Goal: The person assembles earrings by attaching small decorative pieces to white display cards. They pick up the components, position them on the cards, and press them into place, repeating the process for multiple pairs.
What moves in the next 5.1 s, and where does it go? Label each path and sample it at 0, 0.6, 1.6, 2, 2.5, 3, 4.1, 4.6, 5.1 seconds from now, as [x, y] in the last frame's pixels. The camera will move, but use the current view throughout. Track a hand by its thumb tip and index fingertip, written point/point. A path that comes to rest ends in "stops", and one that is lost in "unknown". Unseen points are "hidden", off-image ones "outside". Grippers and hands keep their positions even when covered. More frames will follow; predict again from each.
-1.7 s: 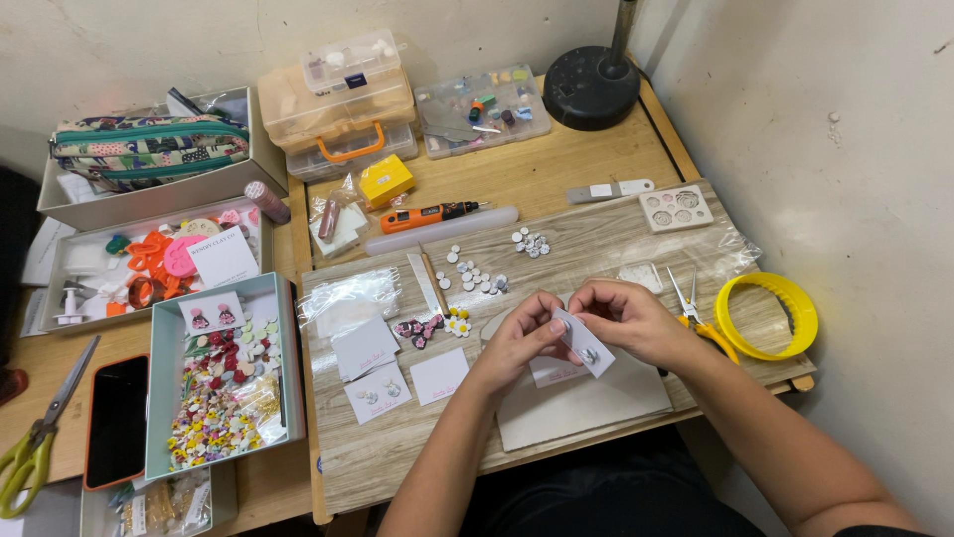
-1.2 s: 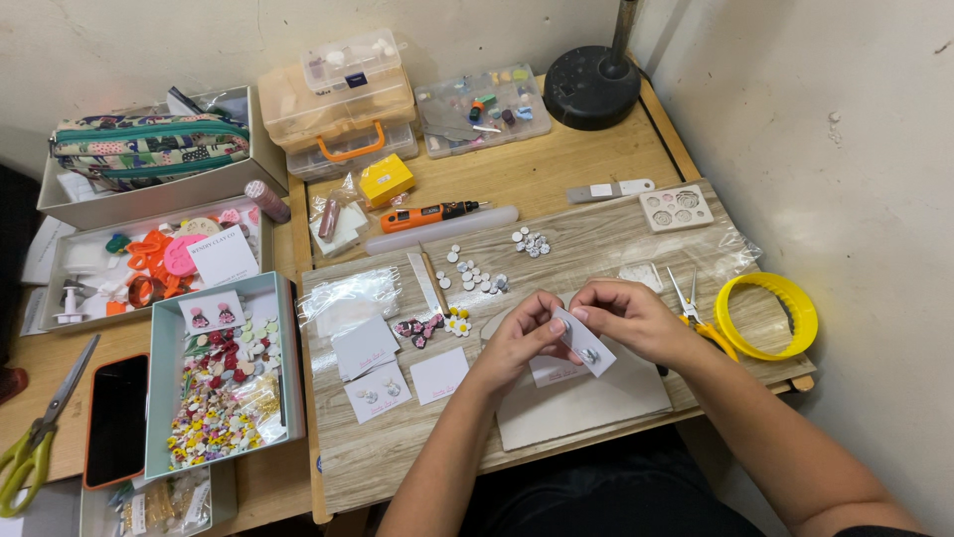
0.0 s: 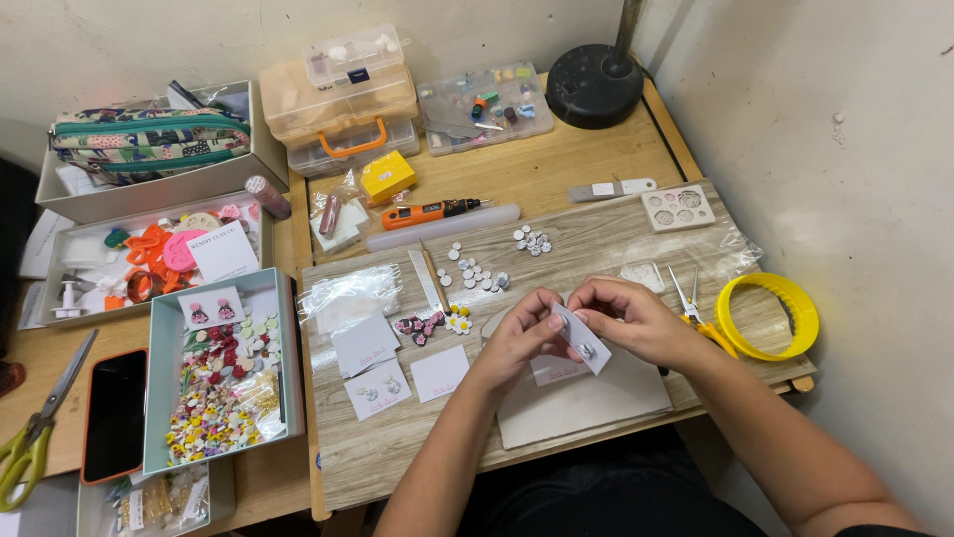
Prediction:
white display card with gray earrings: [581, 339] [583, 338] [581, 339] [583, 335] [571, 313] [566, 310] [561, 308] [557, 323] [559, 326]
left hand: [563, 316]/[564, 312] [567, 317]/[566, 314] [563, 316]/[565, 312] [562, 315]/[564, 311] [546, 304]/[549, 300] [555, 305]/[547, 298] [548, 299]/[543, 295] [565, 315]/[553, 301] [575, 319]/[564, 309]
right hand: [575, 318]/[575, 322] [576, 316]/[579, 321] [572, 317]/[571, 322] [575, 317]/[573, 322] [586, 317]/[574, 291] [576, 298]/[563, 283] [584, 296]/[574, 290] [575, 309]/[566, 304] [575, 310]/[566, 308]

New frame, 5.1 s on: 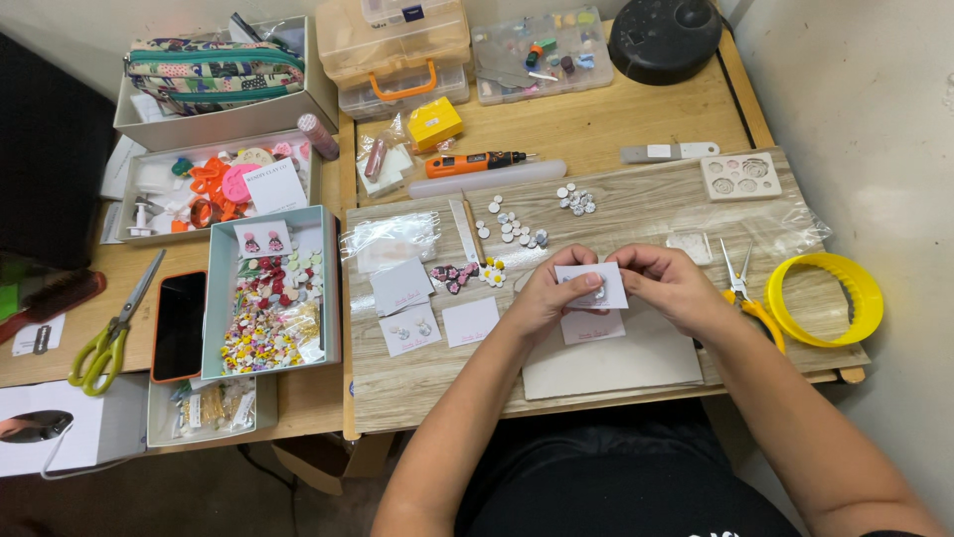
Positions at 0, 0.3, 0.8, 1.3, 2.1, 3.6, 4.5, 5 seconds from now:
white display card with gray earrings: [593, 285] [593, 285] [592, 285] [593, 285] [608, 271] stops
left hand: [611, 278]/[601, 267] [612, 281]/[601, 271] [605, 274]/[597, 266] [603, 273]/[597, 265] [605, 269]/[564, 237] [604, 271]/[598, 266] stops

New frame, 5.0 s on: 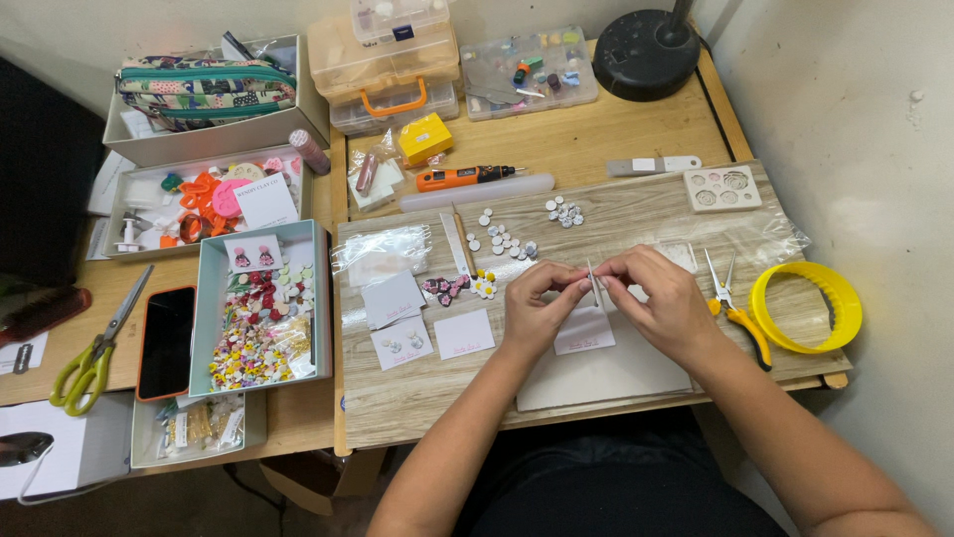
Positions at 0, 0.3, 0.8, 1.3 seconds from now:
left hand: [591, 282]/[587, 276] [593, 284]/[587, 276] [590, 280]/[584, 273] [574, 272]/[563, 264]
right hand: [602, 276]/[602, 275] [604, 276]/[601, 274] [600, 272]/[597, 270] [576, 304]/[578, 260]

